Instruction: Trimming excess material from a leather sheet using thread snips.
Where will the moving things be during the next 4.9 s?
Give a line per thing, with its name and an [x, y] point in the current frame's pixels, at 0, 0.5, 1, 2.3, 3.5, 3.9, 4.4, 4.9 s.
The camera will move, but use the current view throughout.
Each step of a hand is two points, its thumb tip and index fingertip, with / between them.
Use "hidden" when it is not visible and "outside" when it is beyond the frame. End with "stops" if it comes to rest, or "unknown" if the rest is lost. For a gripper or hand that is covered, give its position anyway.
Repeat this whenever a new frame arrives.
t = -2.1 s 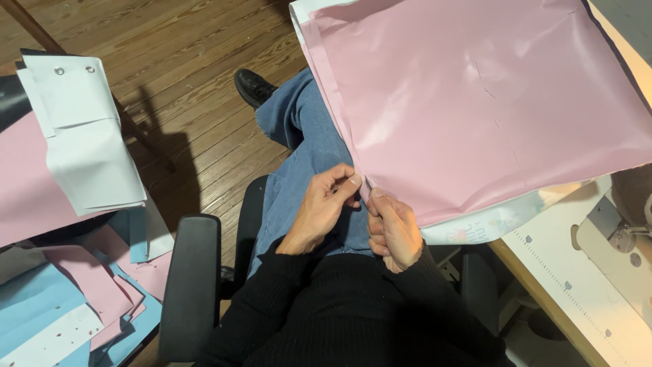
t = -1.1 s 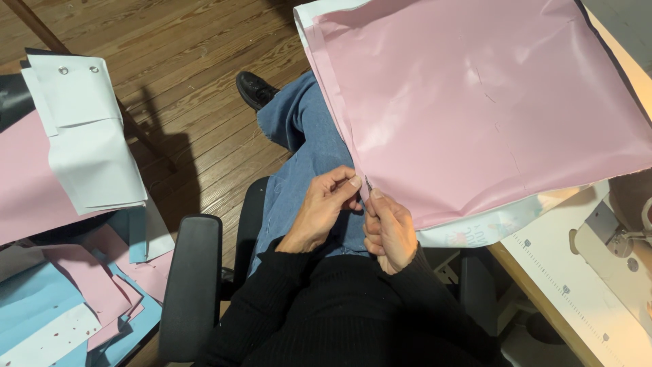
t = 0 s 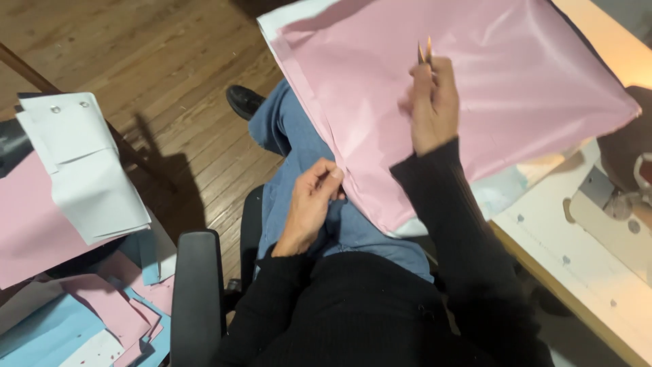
thread snips: [427, 63] [367, 193] [359, 186] [408, 63] [360, 193] [358, 192] [358, 193] [407, 85]
left hand: [340, 171]/[345, 181] [344, 172]/[348, 182] [342, 172]/[347, 182] [340, 174]/[344, 185] [344, 178]/[349, 193] [344, 179]/[351, 191] [342, 179]/[349, 194] [342, 173]/[337, 180]
right hand: [423, 65]/[410, 78] [372, 187]/[370, 213] [365, 183]/[366, 209] [409, 69]/[414, 88] [370, 189]/[365, 216] [365, 190]/[360, 216] [365, 193]/[366, 219] [417, 89]/[410, 109]

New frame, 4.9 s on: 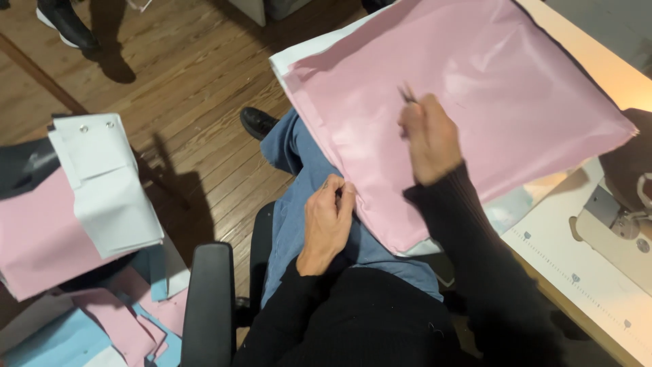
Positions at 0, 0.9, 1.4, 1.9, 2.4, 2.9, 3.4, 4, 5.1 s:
thread snips: [410, 99] [411, 163] [367, 206] [366, 205] [365, 205] [365, 207] [419, 115] [413, 128] [361, 198]
left hand: [351, 184]/[346, 191] [348, 192]/[351, 203] [351, 193]/[357, 203] [351, 192]/[358, 201] [351, 193]/[357, 205] [350, 194]/[356, 205] [350, 184]/[343, 196] [340, 188]/[341, 200] [344, 189]/[350, 201]
right hand: [419, 102]/[413, 121] [419, 161]/[403, 183] [377, 202]/[362, 228] [377, 204]/[368, 230] [372, 201]/[365, 226] [374, 209]/[371, 233] [424, 123]/[419, 147] [407, 133]/[419, 135] [372, 196]/[370, 227]

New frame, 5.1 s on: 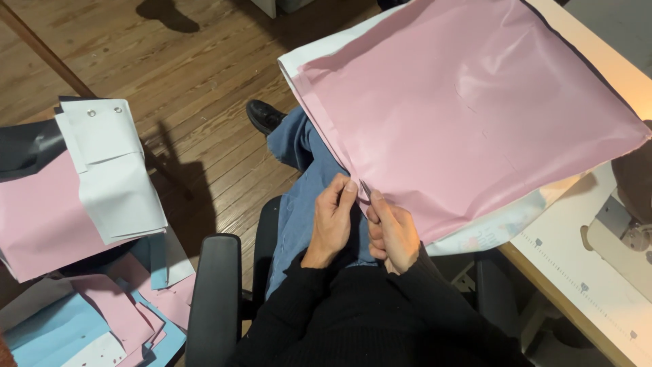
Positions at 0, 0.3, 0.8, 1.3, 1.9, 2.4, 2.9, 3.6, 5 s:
thread snips: [368, 193] [366, 192] [366, 194] [383, 197] [429, 70] [423, 76] [371, 194] [370, 185] [373, 189]
left hand: [352, 182]/[357, 195] [352, 183]/[355, 198] [357, 187]/[358, 200] [348, 181]/[346, 187] [364, 134]/[360, 142] [350, 174]/[357, 181] [355, 173]/[359, 182] [357, 176]/[365, 185] [358, 182]/[366, 187]
right hand: [379, 191]/[376, 221] [375, 191]/[374, 219] [373, 190]/[373, 216] [393, 196]/[391, 225] [433, 76]/[419, 92] [428, 81]/[414, 96] [380, 197]/[374, 216] [378, 184]/[372, 207] [383, 189]/[379, 212]

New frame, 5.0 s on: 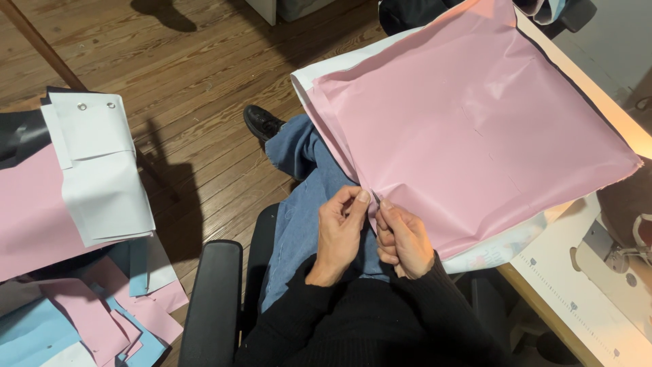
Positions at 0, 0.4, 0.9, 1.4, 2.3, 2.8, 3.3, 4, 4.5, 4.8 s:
pink leather sheet with white backing: [467, 133] [466, 133] [467, 133] [466, 134] [466, 135] [471, 142] [462, 148] [461, 136] stops
thread snips: [379, 202] [379, 202] [378, 203] [377, 204] [378, 206] [459, 150] [440, 84] [377, 195] [372, 198] [371, 195]
left hand: [366, 194]/[372, 199] [366, 193]/[374, 199] [362, 192]/[366, 199] [364, 194]/[364, 196] [361, 194]/[365, 198] [364, 195]/[359, 200] [352, 187]/[355, 189] [354, 180]/[352, 194] [356, 181]/[356, 195] [357, 182]/[363, 198]
right hand: [389, 202]/[383, 224] [389, 201]/[388, 225] [389, 202]/[387, 228] [386, 205]/[385, 228] [388, 207]/[385, 230] [465, 154]/[450, 181] [440, 93]/[433, 110] [388, 201]/[382, 219] [384, 198]/[379, 224] [382, 196]/[379, 220]

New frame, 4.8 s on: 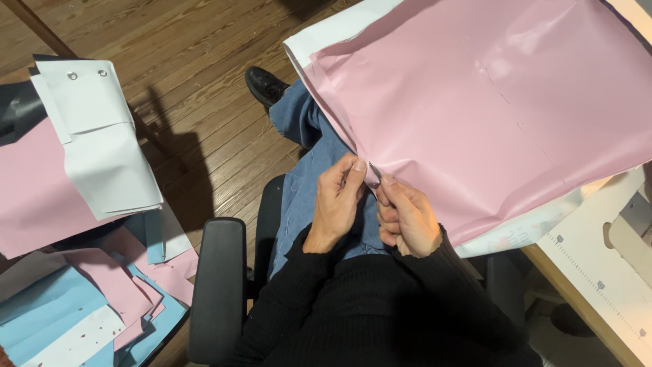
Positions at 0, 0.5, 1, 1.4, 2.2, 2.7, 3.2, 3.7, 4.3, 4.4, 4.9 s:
pink leather sheet with white backing: [477, 110] [477, 111] [489, 111] [477, 118] [473, 111] [471, 111] [473, 112] [480, 129] [497, 136] [493, 133] [501, 132]
thread snips: [378, 175] [379, 176] [451, 63] [445, 54] [376, 183] [371, 178] [422, 168] [468, 49] [467, 124] [414, 176] [394, 194]
left hand: [362, 161]/[369, 179] [360, 162]/[367, 182] [362, 159]/[358, 163] [351, 157]/[356, 163] [355, 163]/[362, 173] [355, 165]/[363, 175] [351, 158]/[355, 171] [353, 156]/[352, 167] [378, 181]/[375, 189] [376, 179]/[374, 185] [376, 176]/[377, 181]
right hand: [390, 176]/[386, 201] [392, 181]/[387, 207] [454, 66]/[448, 74] [442, 54]/[445, 71] [387, 181]/[384, 205] [381, 182]/[376, 206] [439, 172]/[420, 197] [456, 50]/[456, 59] [473, 124]/[459, 147] [429, 177]/[417, 207] [408, 195]/[403, 225]

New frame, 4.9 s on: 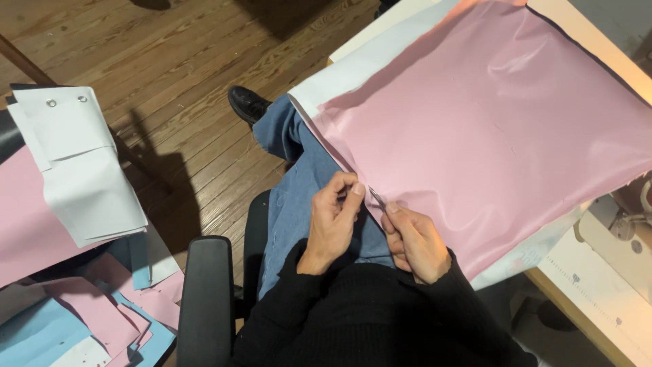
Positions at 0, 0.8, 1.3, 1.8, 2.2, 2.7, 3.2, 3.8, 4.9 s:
pink leather sheet with white backing: [479, 138] [476, 136] [477, 139] [477, 138] [474, 141] [476, 139] [474, 142] [472, 141] [464, 140]
thread snips: [380, 202] [380, 201] [450, 95] [409, 73] [411, 141] [364, 198] [362, 198] [424, 135] [409, 82]
left hand: [361, 185]/[363, 190] [363, 189]/[370, 192] [354, 182]/[348, 191] [343, 181]/[344, 195] [345, 183]/[346, 196] [345, 183]/[349, 197] [346, 187]/[354, 197] [350, 184]/[345, 196] [331, 168]/[339, 186]
right hand: [394, 203]/[390, 232] [392, 205]/[390, 232] [447, 109]/[443, 123] [408, 81]/[418, 87] [420, 141]/[408, 164] [377, 201]/[371, 227] [372, 200]/[372, 225] [434, 141]/[425, 168] [417, 91]/[409, 121]

